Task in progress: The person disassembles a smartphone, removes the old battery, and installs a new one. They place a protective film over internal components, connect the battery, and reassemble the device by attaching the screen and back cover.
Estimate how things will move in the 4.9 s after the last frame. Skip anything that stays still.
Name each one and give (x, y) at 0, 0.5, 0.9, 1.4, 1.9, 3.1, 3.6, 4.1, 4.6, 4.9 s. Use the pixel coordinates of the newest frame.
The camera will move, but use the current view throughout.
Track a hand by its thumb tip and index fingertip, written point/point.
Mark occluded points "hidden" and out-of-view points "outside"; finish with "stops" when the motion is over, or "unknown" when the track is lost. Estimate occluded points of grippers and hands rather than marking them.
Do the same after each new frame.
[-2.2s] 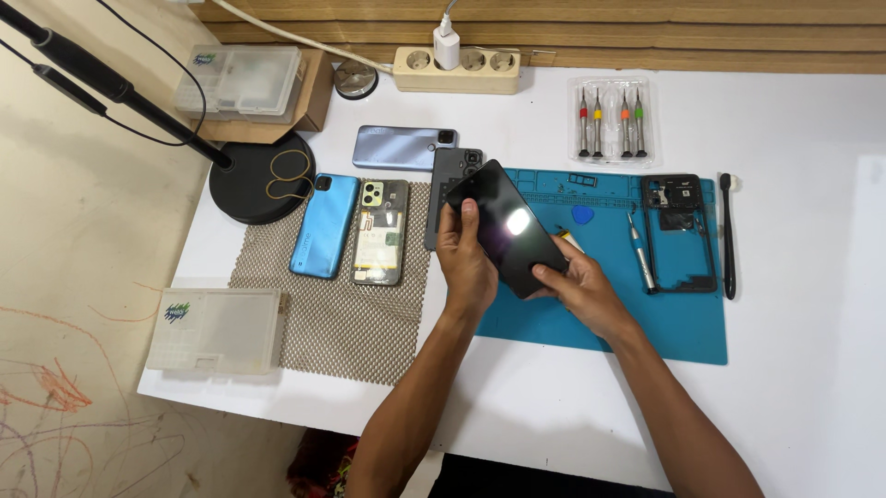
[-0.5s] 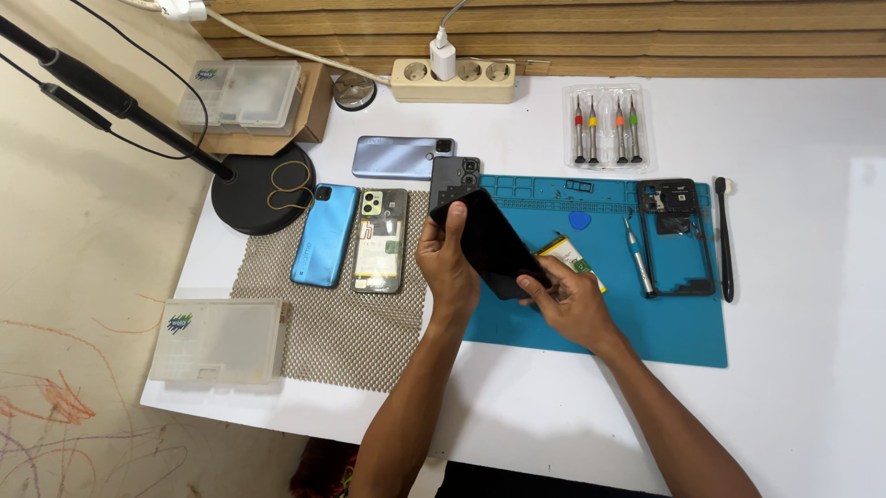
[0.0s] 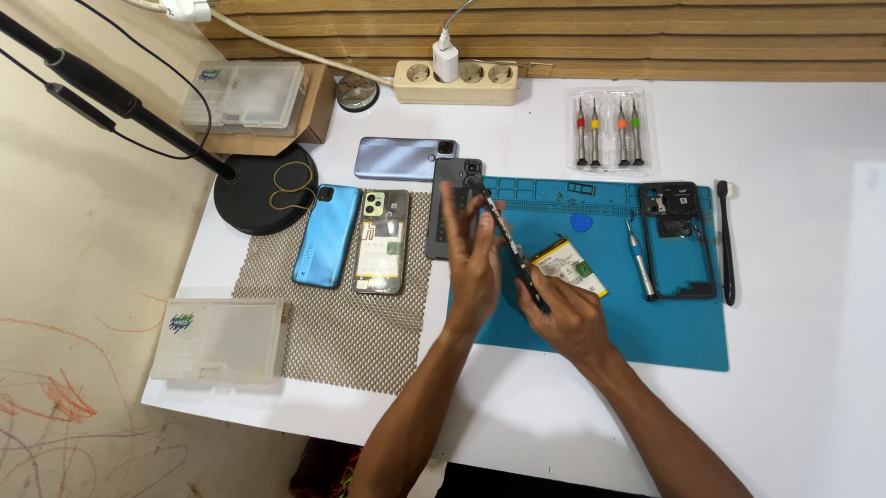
black smartphone with exposed internals: (515, 250) (522, 248) (555, 274) (565, 258) (561, 260) (561, 260) (559, 263) stops
left hand: (484, 225)/(448, 190) (491, 224)/(537, 212) (525, 238)/(548, 222) (549, 257)/(549, 253) (550, 255)/(546, 253) (549, 260)/(547, 253) (545, 260)/(538, 259) (545, 262)/(543, 243) stops
right hand: (521, 285)/(528, 265) (580, 259)/(578, 233) (579, 244)/(575, 237) (586, 242)/(588, 233) (575, 253)/(584, 241) (572, 261)/(583, 243) (566, 266)/(580, 247) stops

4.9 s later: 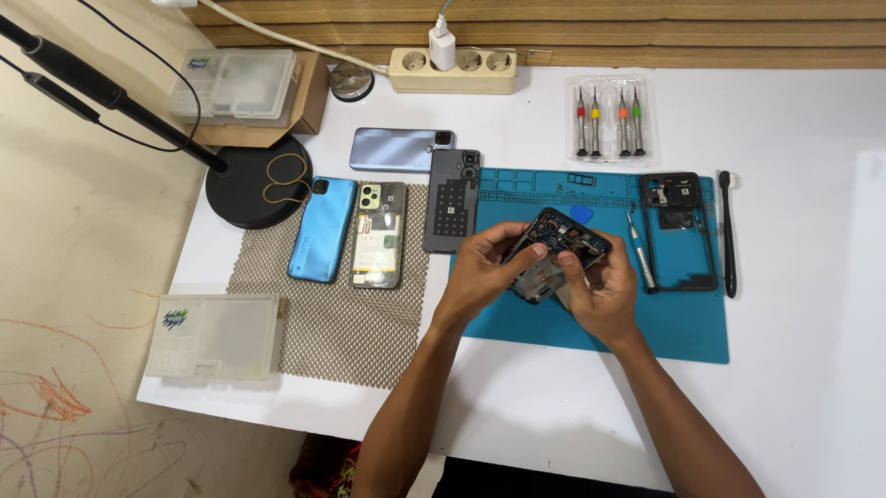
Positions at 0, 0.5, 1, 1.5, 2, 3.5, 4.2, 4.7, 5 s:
black smartphone with exposed internals: (554, 256) (552, 255) (551, 254) (549, 252) (551, 253) (570, 242) (586, 244) (587, 247) (579, 250)
right hand: (563, 257)/(575, 238) (563, 256)/(575, 237) (561, 256)/(573, 237) (557, 256)/(571, 236) (560, 255)/(572, 235) (603, 225)/(605, 214) (583, 235)/(608, 216) (590, 231)/(609, 219) (584, 236)/(604, 214)

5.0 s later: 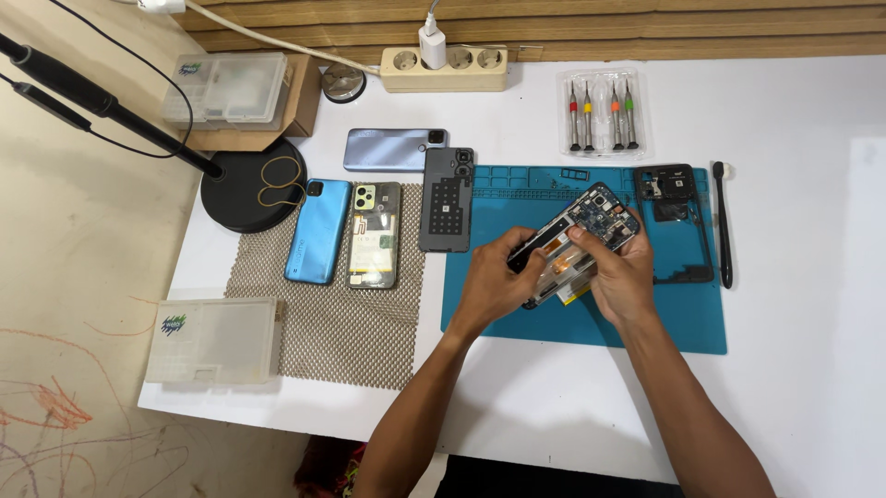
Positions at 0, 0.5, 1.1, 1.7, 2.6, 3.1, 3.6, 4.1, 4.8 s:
black smartphone with exposed internals: (573, 245) (559, 250) (552, 252) (551, 252) (643, 197) (653, 202) (616, 212) (588, 227) (582, 233)
white phone battery with yellow edges: (568, 277) (568, 277) (568, 277) (568, 277) (565, 267) (532, 262) (541, 278) stops
left hand: (542, 251)/(545, 241) (529, 253)/(532, 241) (548, 248)/(529, 251) (546, 246)/(528, 252) (580, 287)/(535, 243) (530, 274)/(519, 253) (535, 249)/(535, 236) (545, 247)/(543, 237) (534, 244)/(537, 221)
right hand: (577, 231)/(597, 208) (578, 231)/(585, 215) (566, 237)/(577, 233) (569, 238)/(580, 235) (681, 189)/(696, 195) (695, 189)/(709, 196) (651, 199)/(666, 198) (618, 211)/(634, 206) (607, 212)/(619, 206)

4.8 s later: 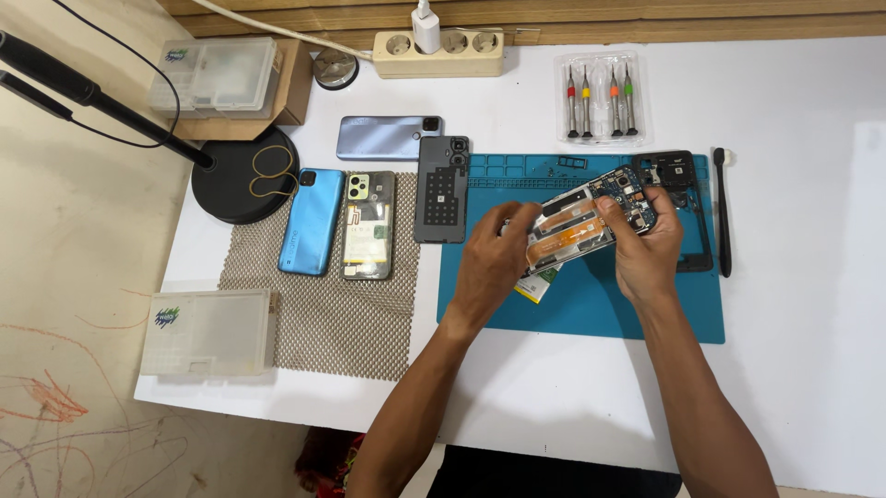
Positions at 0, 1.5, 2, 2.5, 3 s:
black smartphone with exposed internals: (581, 221) (574, 233) stops
left hand: (532, 234)/(535, 210) (540, 226)/(534, 217) (549, 236)/(539, 216) (562, 248)/(545, 215) (553, 237)/(558, 226)
right hand: (607, 200)/(619, 194) (557, 231)/(574, 209) (567, 223)/(583, 207) (566, 221)/(588, 209) (568, 222)/(587, 199)

